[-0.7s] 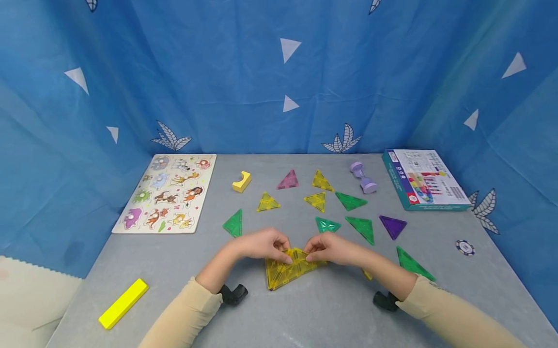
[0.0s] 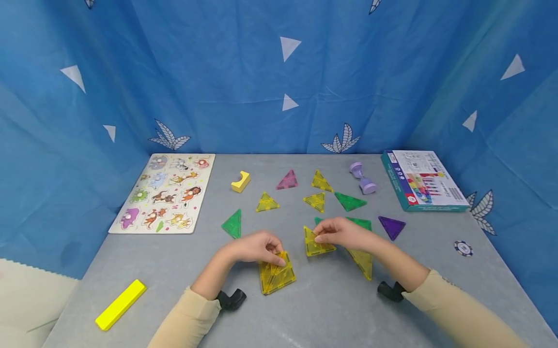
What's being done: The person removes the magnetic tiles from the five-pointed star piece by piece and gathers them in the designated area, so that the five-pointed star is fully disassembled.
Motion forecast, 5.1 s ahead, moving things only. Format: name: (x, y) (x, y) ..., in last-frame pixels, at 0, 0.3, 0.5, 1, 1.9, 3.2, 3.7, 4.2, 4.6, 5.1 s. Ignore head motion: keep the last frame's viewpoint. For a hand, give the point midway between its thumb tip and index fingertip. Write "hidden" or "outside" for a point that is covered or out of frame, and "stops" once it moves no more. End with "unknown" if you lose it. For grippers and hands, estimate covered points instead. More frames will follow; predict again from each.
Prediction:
yellow triangular magnetic tile: (317, 245) (297, 229) (290, 227) stops
yellow triangular magnetic tile: (280, 277) (278, 280) (279, 279) (280, 279) (291, 267) (324, 275) stops
yellow triangular magnetic tile: (266, 270) (264, 272) (264, 272) (265, 272) (269, 272) (271, 273) (279, 256) (278, 223) (280, 234) (257, 236)
purple triangular magnetic tile: hidden hidden hidden hidden (279, 274) (282, 276) (280, 269) (287, 240) (296, 238) (295, 256)
left hand: (279, 266) (281, 268) (280, 268) (280, 268) (269, 265) (272, 266) (275, 253) (268, 219) (273, 233) (254, 238)
right hand: (313, 242) (294, 225) (285, 222) (292, 222) (298, 261) (286, 267) (282, 262) (290, 241) (296, 236) (292, 254)

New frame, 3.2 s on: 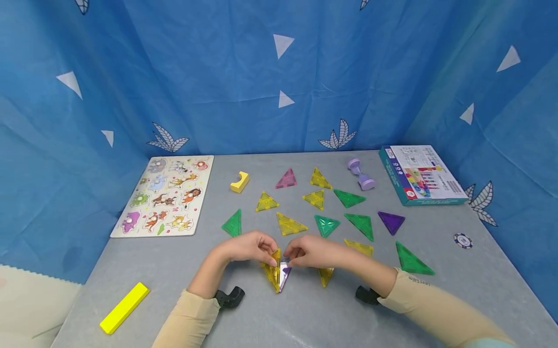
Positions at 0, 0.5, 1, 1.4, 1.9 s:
yellow triangular magnetic tile: (273, 272) (280, 255) (278, 222) (281, 233) (258, 236)
purple triangular magnetic tile: (283, 274) (281, 267) (288, 239) (296, 236) (296, 254)
left hand: (273, 265) (276, 252) (268, 218) (274, 232) (255, 237)
right hand: (287, 265) (283, 260) (290, 239) (296, 234) (293, 252)

